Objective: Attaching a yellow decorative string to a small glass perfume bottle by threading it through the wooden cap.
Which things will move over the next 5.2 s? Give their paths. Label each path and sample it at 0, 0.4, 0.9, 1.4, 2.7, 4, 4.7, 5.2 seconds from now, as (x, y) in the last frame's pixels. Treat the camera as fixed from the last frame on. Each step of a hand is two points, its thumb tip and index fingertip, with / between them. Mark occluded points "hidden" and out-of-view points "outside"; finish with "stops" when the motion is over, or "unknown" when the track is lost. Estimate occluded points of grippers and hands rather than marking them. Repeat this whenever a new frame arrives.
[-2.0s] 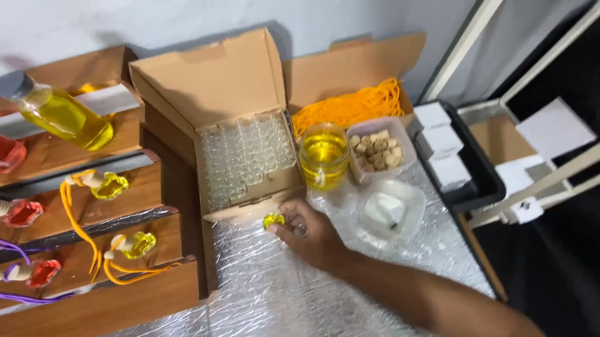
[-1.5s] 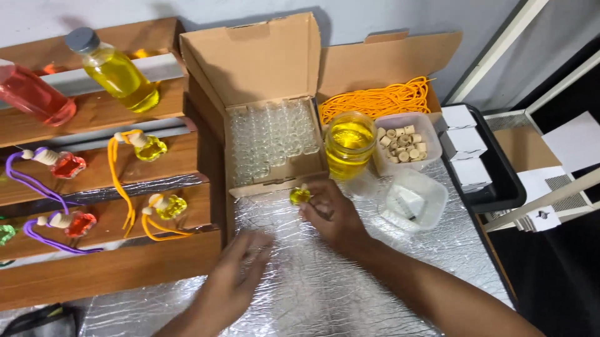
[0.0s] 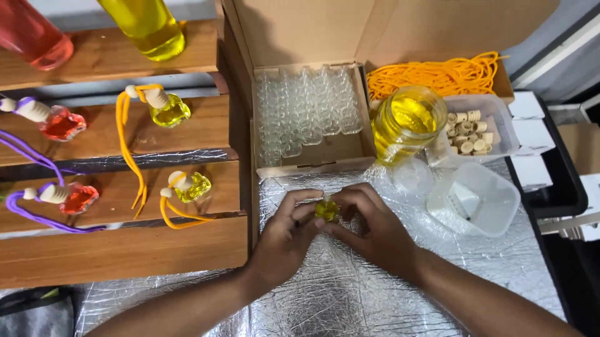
small glass perfume bottle with yellow liquid: (326, 209) (328, 209) (329, 207) (330, 208) (338, 200) (335, 196) stops
left hand: (323, 219)/(325, 198) (319, 216)/(325, 203) (324, 217)/(328, 205) (323, 217)/(323, 200) (323, 222)/(330, 193) (324, 241)/(337, 212) (346, 268)/(364, 260) (348, 265)/(366, 260)
right hand: (327, 230)/(329, 205) (333, 229)/(331, 197) (335, 227)/(333, 195) (335, 227)/(333, 196) (343, 213)/(339, 189) (356, 207)/(355, 189) (483, 142)/(478, 137) (480, 144)/(484, 151)

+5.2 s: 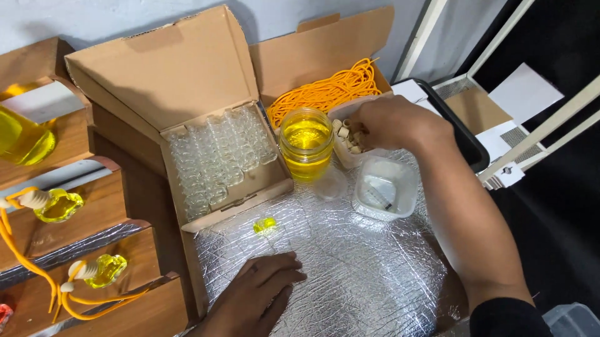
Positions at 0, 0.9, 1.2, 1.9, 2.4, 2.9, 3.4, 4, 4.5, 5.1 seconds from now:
wooden bottle cap: hidden hidden hidden (283, 273) (284, 274) (276, 270) (268, 265) (270, 270) (275, 269) (282, 267)
yellow-orange decorative string: hidden hidden hidden hidden hidden hidden (319, 199) (308, 215) stops
left hand: (289, 289)/(303, 277) (275, 281)/(284, 263) (276, 276)/(289, 268) (285, 278)/(291, 266) (287, 279)/(292, 267) (284, 274)/(290, 266) (267, 267)/(274, 256) (272, 267)/(281, 256) (287, 275)/(291, 274) (280, 273)/(289, 257)
right hand: (368, 140)/(373, 145) (271, 282)/(281, 276) (317, 204)/(294, 189) (311, 101)/(309, 107) (314, 99)/(311, 105) (361, 94)/(366, 104) (293, 303)/(301, 299) (289, 270)/(298, 272) (288, 276)/(282, 259) (298, 261)/(294, 253)

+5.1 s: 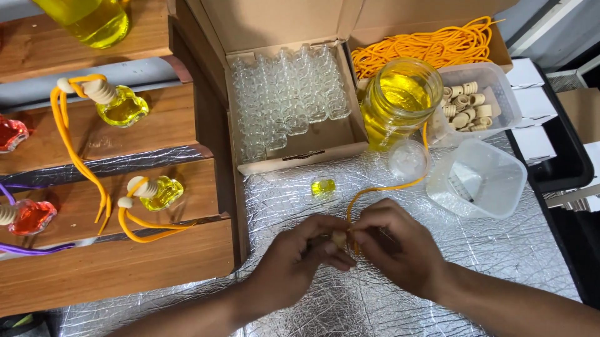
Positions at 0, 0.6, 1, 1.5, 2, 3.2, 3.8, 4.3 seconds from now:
wooden bottle cap: (338, 239) (325, 225) (324, 227) (334, 232) (338, 234) (334, 232) (339, 242) (341, 244)
left hand: (335, 244)/(349, 230) (321, 231)/(341, 220) (320, 232)/(339, 221) (331, 236)/(343, 222) (335, 243)/(343, 225) (330, 239)/(340, 225) (344, 257)/(338, 239) (345, 259)/(339, 239)
right hand: (358, 236)/(357, 228) (361, 233)/(358, 221) (361, 235)/(360, 220) (355, 238)/(353, 227) (355, 241)/(356, 228) (352, 237)/(351, 234) (345, 244)/(343, 237) (348, 239)/(344, 236)

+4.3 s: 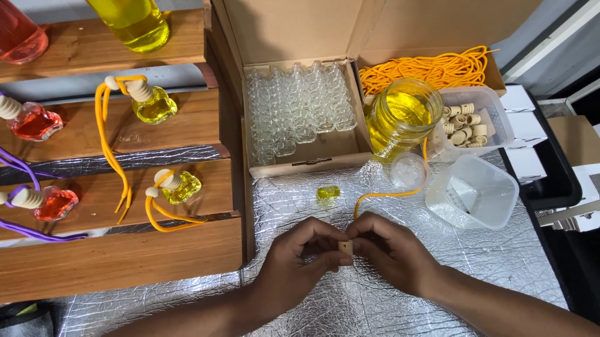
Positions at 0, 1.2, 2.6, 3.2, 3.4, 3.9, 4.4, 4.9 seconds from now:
wooden bottle cap: (345, 247) (345, 236) (344, 246) (356, 253) (352, 252) (356, 251) (357, 240) (353, 242)
yellow-orange decorative string: (387, 195) (387, 194) (385, 194) (382, 202) (382, 203) (381, 204) (378, 203) (368, 206)
left hand: (350, 261)/(344, 242) (339, 241)/(334, 242) (336, 250)/(333, 251) (324, 240)/(321, 240) (346, 250)/(346, 242) (347, 252)/(344, 253) (336, 276)/(336, 277) (340, 240)/(336, 242)
right hand: (352, 244)/(348, 241) (357, 239)/(354, 234) (346, 258)/(344, 243) (346, 265)/(355, 249) (346, 265)/(353, 250) (351, 262)/(354, 248) (355, 248)/(352, 235) (352, 254)/(348, 239)

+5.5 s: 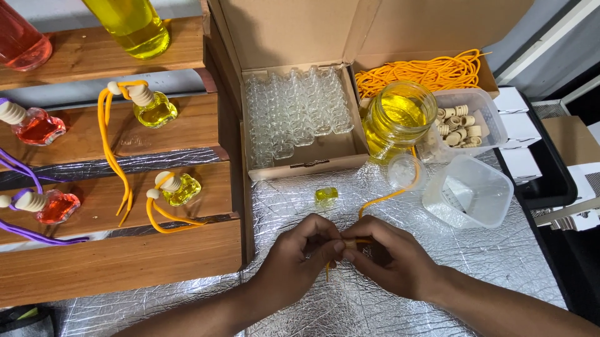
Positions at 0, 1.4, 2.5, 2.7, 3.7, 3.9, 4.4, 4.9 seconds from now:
wooden bottle cap: (349, 243) (354, 233) (374, 209) (375, 208) (345, 263) (345, 264) (360, 224) (363, 224)
yellow-orange decorative string: (364, 207) (372, 233) (387, 210) (388, 209) (333, 283) (332, 284) (343, 230) (345, 233)
left hand: (340, 245)/(335, 245) (334, 270)/(338, 267) (341, 281)/(360, 213) (343, 295)/(361, 213) (342, 260)/(331, 244) (342, 262)/(340, 249) (347, 257)/(354, 246) (346, 254)/(355, 270)
right hand: (345, 257)/(343, 239) (354, 245)/(352, 228) (372, 223)/(378, 199) (373, 224)/(380, 199) (343, 275)/(342, 255) (344, 274)/(343, 255) (357, 238)/(356, 219) (363, 236)/(358, 216)

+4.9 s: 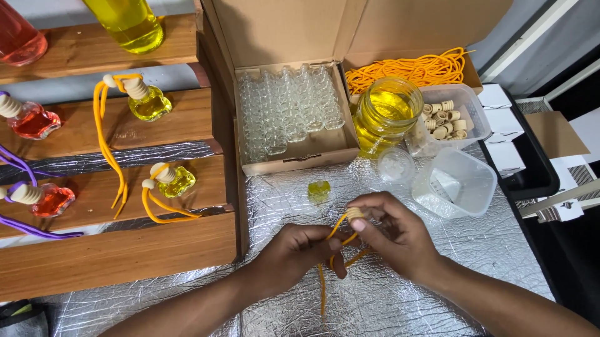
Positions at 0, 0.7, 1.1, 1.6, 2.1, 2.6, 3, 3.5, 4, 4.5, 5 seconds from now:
wooden bottle cap: (355, 214) (376, 187) (368, 187) (370, 184) (373, 181) (374, 182) (363, 198) (345, 232) (344, 235) (345, 228) (342, 233)
yellow-orange decorative string: (338, 224) (361, 210) (354, 218) (355, 218) (357, 219) (358, 217) (343, 218) (358, 234) stops
left hand: (339, 243)/(349, 259) (345, 280)/(363, 287) (348, 308)/(347, 316) (345, 319)/(337, 328) (347, 320)/(334, 331) (348, 320)/(335, 331) (338, 248)/(342, 244) (337, 241)/(335, 230) (333, 240)/(333, 233) (330, 236)/(336, 225) (335, 239)/(335, 237)
right hand: (356, 226)/(350, 207) (375, 198)/(377, 183) (365, 198)/(369, 185) (369, 194)/(373, 182) (372, 191)/(375, 179) (373, 190)/(375, 180) (362, 208)/(363, 196) (342, 246)/(341, 231) (342, 248)/(338, 232) (344, 240)/(341, 223) (346, 249)/(341, 229)

